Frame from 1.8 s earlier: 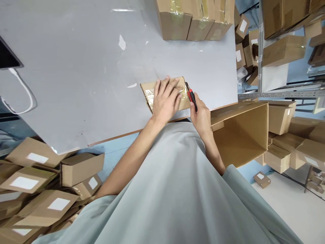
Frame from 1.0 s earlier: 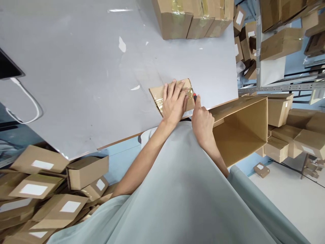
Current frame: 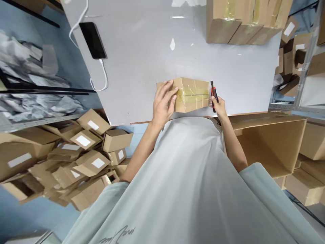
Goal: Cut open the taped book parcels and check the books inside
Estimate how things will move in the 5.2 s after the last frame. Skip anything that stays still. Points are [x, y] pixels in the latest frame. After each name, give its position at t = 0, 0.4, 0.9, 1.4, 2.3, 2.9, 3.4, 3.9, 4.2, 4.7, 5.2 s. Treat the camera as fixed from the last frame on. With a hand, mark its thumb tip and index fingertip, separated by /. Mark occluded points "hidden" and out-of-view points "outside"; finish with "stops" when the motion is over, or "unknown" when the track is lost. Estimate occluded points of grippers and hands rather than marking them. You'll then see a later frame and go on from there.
small taped cardboard box: [185, 96] [198, 94] [199, 93] [198, 95] [198, 95] [199, 96] [186, 96] [212, 94] stops
red and black utility knife: [214, 93] [226, 90] [202, 97] [190, 98] [188, 98] [242, 93] [216, 95] [234, 84] [234, 85] [209, 105] [206, 107]
left hand: [177, 99]/[179, 88] [184, 104]/[179, 90] [186, 105]/[183, 89] [186, 106]/[184, 91] [186, 107]/[183, 91] [185, 106]/[182, 91] [165, 105]/[159, 95] [197, 101]/[197, 95] [193, 87]/[191, 81] [196, 89]/[194, 86] [196, 89]/[194, 86]
right hand: [211, 94]/[210, 98] [223, 92]/[220, 97] [203, 99]/[201, 92] [195, 101]/[189, 94] [192, 101]/[188, 95] [249, 93]/[244, 93] [211, 93]/[212, 101] [226, 89]/[231, 93] [227, 90]/[230, 90] [208, 110]/[209, 99] [207, 112]/[206, 100]

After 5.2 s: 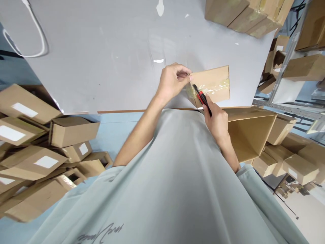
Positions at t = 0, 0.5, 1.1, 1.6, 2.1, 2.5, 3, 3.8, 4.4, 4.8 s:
red and black utility knife: [203, 100] [200, 101] [197, 103] [201, 110] [221, 108] [239, 104] [232, 94] [231, 101] [231, 94] [231, 95]
left hand: [192, 78]/[190, 74] [195, 77]/[191, 75] [196, 79]/[193, 78] [196, 80]/[193, 81] [198, 76]/[194, 72] [227, 96]/[227, 88] [228, 96]/[229, 86] [223, 108]/[230, 92] [226, 109]/[229, 92] [226, 110]/[226, 94]
right hand: [205, 106]/[203, 92] [201, 109]/[202, 94] [200, 116]/[198, 101] [207, 122]/[203, 107] [222, 118]/[223, 106] [240, 108]/[240, 97] [231, 100]/[235, 86] [231, 111]/[234, 99] [230, 106]/[235, 91] [229, 106]/[234, 94]

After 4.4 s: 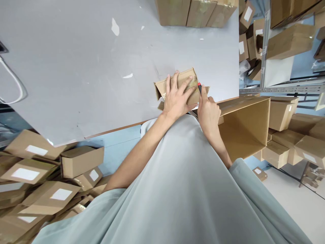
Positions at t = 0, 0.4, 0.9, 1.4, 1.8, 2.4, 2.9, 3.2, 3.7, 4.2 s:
small taped cardboard box: [178, 89] [179, 91] [182, 96] [182, 94] [180, 92] [180, 92] [180, 94] stops
red and black utility knife: [200, 88] [201, 90] [204, 96] [204, 97] [204, 97] [203, 93] [204, 97] [207, 97] [217, 86] [203, 70]
left hand: [201, 105]/[199, 87] [202, 106]/[198, 90] [201, 109]/[199, 94] [203, 108]/[200, 90] [201, 107]/[199, 90] [201, 107]/[200, 90] [201, 108]/[202, 91] [200, 108]/[200, 91] [197, 108]/[197, 93] [196, 111]/[197, 95]
right hand: [203, 101]/[205, 84] [201, 102]/[205, 87] [203, 107]/[207, 95] [205, 107]/[207, 94] [207, 106]/[207, 92] [204, 104]/[206, 88] [205, 106]/[206, 93] [209, 102]/[206, 90] [218, 98]/[212, 86] [203, 85]/[197, 77]

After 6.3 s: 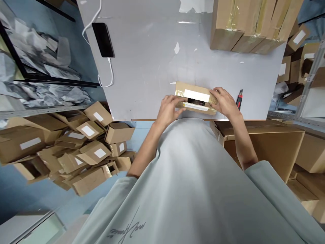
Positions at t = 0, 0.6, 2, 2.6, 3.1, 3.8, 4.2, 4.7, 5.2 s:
small taped cardboard box: [196, 100] [196, 100] [200, 103] [200, 102] [204, 102] stops
small pink book: hidden [202, 100] [207, 99] [200, 100] [188, 111] [151, 104] [129, 101] [160, 103] [163, 99]
left hand: [184, 108]/[184, 102] [188, 121]/[188, 118] [207, 106]/[212, 105] [195, 101]/[200, 102] [184, 103]/[178, 87] [122, 113]/[135, 111] [98, 116]/[122, 112] [129, 109]/[143, 103] [142, 111]/[149, 107]
right hand: [209, 103]/[208, 91] [213, 78]/[217, 74] [222, 104]/[221, 107] [221, 105]/[221, 109] [204, 116]/[207, 106] [150, 114]/[164, 114] [119, 117]/[129, 111] [151, 115]/[166, 115] [165, 110]/[175, 101]

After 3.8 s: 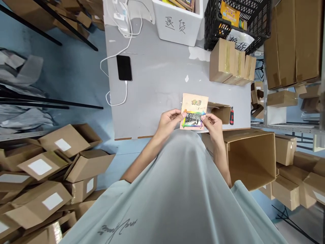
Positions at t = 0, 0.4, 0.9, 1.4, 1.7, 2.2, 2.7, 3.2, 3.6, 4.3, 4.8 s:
small pink book: [194, 112] [182, 110] [199, 111] [200, 109] [201, 109] [200, 114] [202, 117] [200, 110] [198, 119] [199, 110] [200, 116]
left hand: [190, 114]/[186, 117] [182, 115]/[178, 117] [188, 114]/[187, 112] [197, 115]/[191, 115] [200, 118]/[197, 118] [190, 114]/[188, 112] [196, 124]/[193, 122] [200, 127]/[199, 120] [190, 121]/[188, 119] [199, 125]/[199, 122] [190, 118]/[188, 115]
right hand: [201, 117]/[201, 119] [179, 120]/[182, 117] [203, 116]/[206, 118] [208, 114]/[209, 109] [198, 119]/[199, 114] [206, 116]/[204, 118] [208, 117]/[204, 115] [194, 124]/[196, 116] [206, 123]/[203, 120] [195, 123]/[194, 117] [204, 119]/[200, 119]

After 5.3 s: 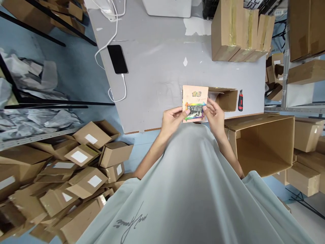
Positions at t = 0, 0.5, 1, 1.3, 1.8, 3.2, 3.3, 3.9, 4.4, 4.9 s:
small pink book: [195, 104] [202, 101] [200, 107] [199, 104] [201, 100] [202, 106] [201, 107] [205, 103] [199, 105] [199, 108]
left hand: [192, 110]/[191, 109] [201, 118]/[200, 113] [194, 112]/[192, 111] [193, 110]/[191, 108] [199, 115]/[200, 110] [192, 105]/[191, 105] [191, 105]/[191, 106] [195, 105]/[192, 104] [187, 101]/[190, 100] [186, 104]/[189, 103]
right hand: [204, 107]/[203, 100] [199, 109]/[198, 108] [203, 110]/[201, 107] [206, 107]/[205, 101] [199, 109]/[197, 106] [206, 106]/[206, 104] [207, 107]/[206, 105] [209, 106]/[209, 104] [209, 107]/[206, 105] [209, 106]/[205, 107]

